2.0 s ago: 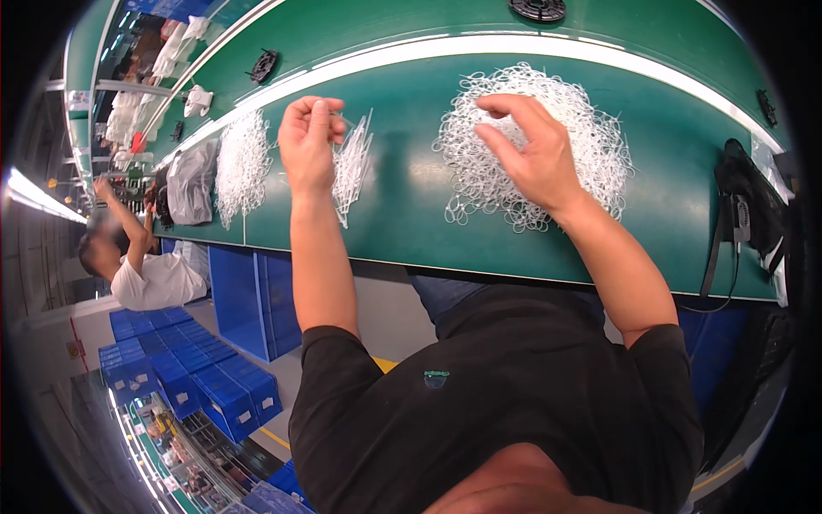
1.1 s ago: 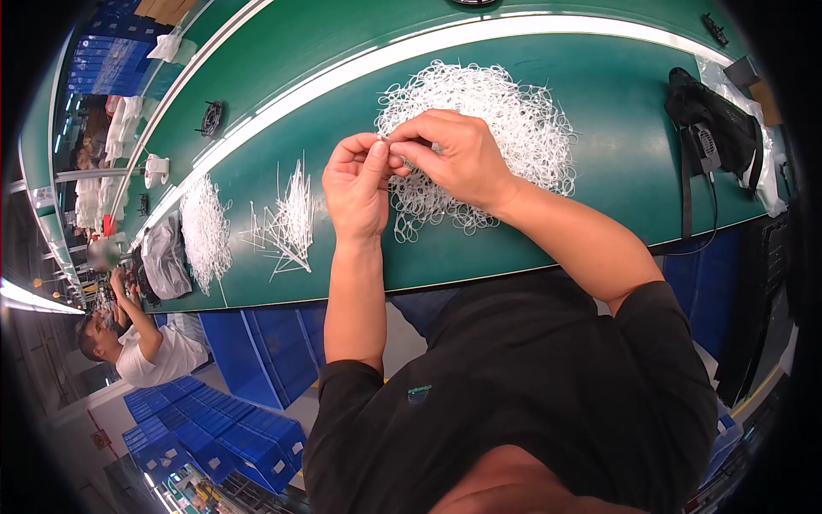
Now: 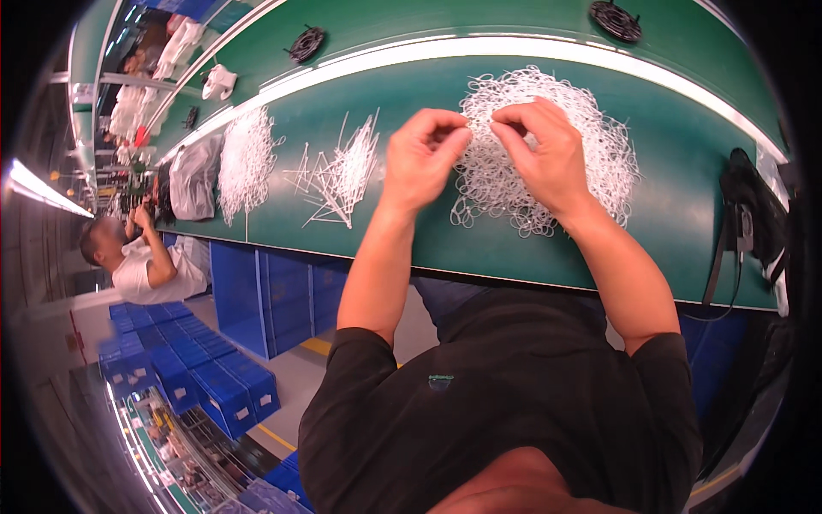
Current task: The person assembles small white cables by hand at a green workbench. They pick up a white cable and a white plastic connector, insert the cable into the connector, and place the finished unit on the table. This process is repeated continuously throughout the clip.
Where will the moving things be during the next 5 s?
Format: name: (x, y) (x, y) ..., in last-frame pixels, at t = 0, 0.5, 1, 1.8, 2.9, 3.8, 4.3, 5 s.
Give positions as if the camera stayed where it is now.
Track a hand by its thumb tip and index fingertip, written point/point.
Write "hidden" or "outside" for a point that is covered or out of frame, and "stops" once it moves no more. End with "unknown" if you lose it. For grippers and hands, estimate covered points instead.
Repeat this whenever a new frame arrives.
white cable tie: hidden hidden (318, 117) (494, 105) (484, 116) hidden hidden hidden
white cable tie: hidden hidden hidden hidden hidden hidden (304, 145) (477, 120)
left hand: (456, 129)/(455, 122) (316, 154)/(311, 152) (316, 113)/(310, 113) (488, 108)/(483, 102) (480, 116)/(477, 110) (304, 144)/(298, 145) (296, 136)/(292, 138) (460, 107)/(456, 102)
right hand: (501, 124)/(502, 120) (502, 123)/(503, 116) (496, 130)/(495, 112) (518, 116)/(521, 105) (498, 122)/(498, 118) (506, 118)/(508, 112) (504, 121)/(506, 113) (489, 139)/(491, 121)

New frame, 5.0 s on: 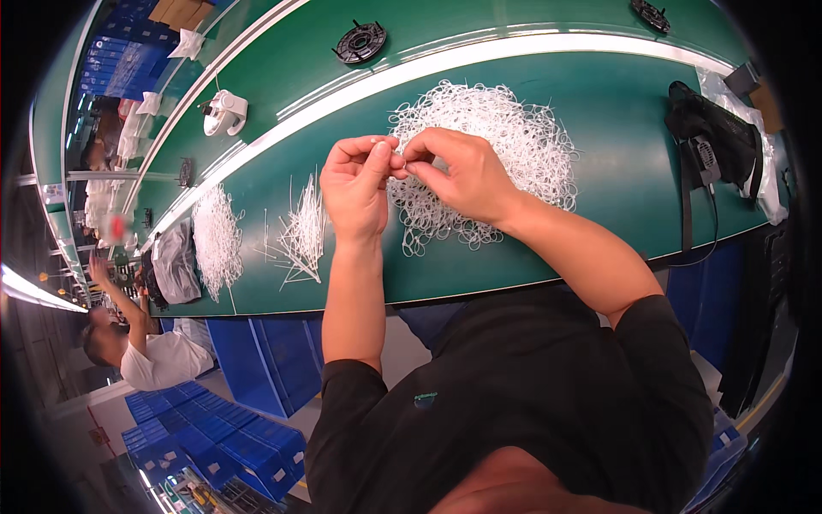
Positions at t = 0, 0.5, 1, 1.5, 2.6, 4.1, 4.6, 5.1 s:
white cable tie: hidden hidden hidden hidden (400, 151) (425, 139) hidden hidden
left hand: (381, 147)/(376, 142) (398, 151)/(397, 144) (404, 155)/(403, 147) (316, 164)/(311, 164) (380, 145)/(381, 140) (381, 155)/(379, 153) (281, 215)/(275, 221) (248, 193)/(245, 197)
right hand: (415, 168)/(412, 151) (420, 149)/(419, 146) (419, 150)/(420, 145) (426, 143)/(427, 134) (417, 159)/(413, 144) (427, 144)/(428, 137) (426, 146)/(426, 139) (421, 153)/(419, 144)

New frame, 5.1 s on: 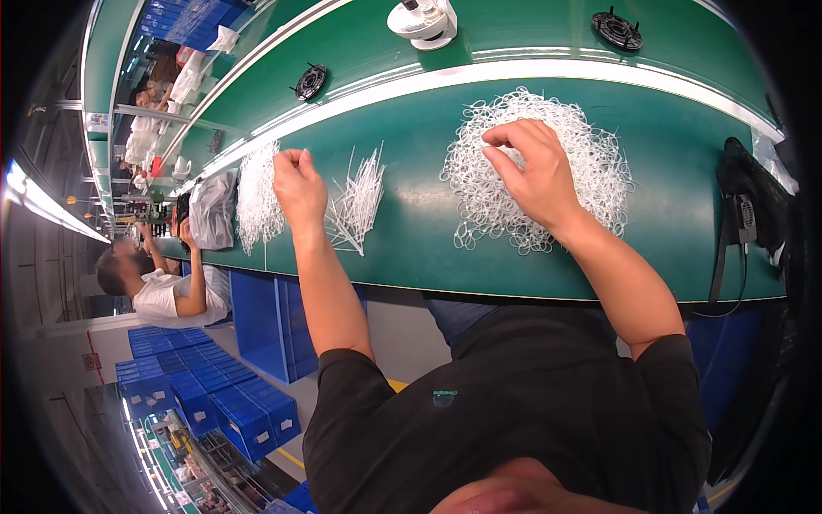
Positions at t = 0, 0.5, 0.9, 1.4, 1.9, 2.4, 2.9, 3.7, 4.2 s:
white cable tie: (306, 153) (451, 144) (480, 145) (478, 146) (478, 146) (501, 139) hidden hidden hidden
white cable tie: hidden hidden hidden hidden hidden hidden hidden (427, 145) (481, 148)
left hand: (309, 153)/(304, 156) (433, 134)/(428, 124) (470, 149)/(469, 142) (463, 145)/(460, 136) (467, 146)/(465, 138) (444, 145)/(439, 138) (321, 188)/(316, 188) (388, 134)/(389, 130) (468, 150)/(468, 144)
right hand: (493, 151)/(493, 141) (475, 171)/(476, 150) (495, 145)/(497, 130) (497, 149)/(491, 146) (496, 150)/(491, 144) (503, 141)/(506, 134) (501, 143)/(503, 136) (478, 168)/(479, 142) (495, 150)/(500, 132)

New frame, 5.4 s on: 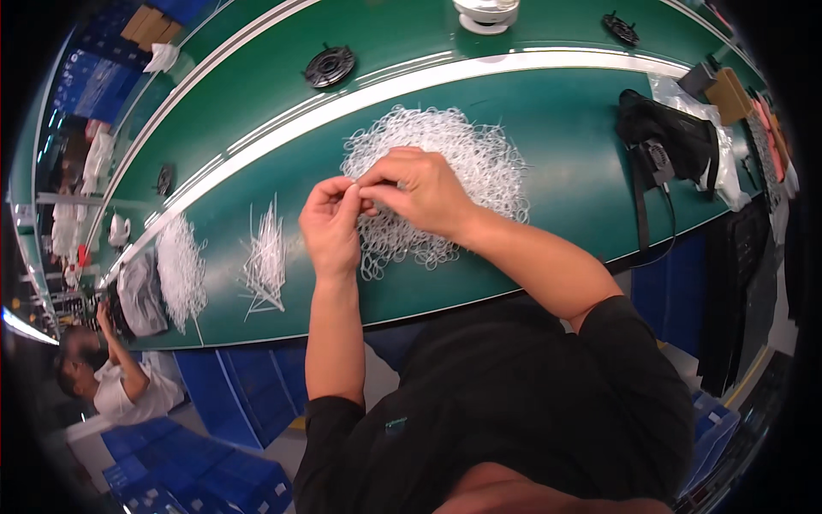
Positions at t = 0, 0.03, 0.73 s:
white cable tie: (358, 186) (357, 186) (381, 178)
left hand: (353, 187)/(350, 181) (352, 187)/(349, 182) (379, 183)/(373, 165)
right hand: (368, 190)/(367, 184) (367, 190)/(366, 185) (388, 175)/(397, 165)

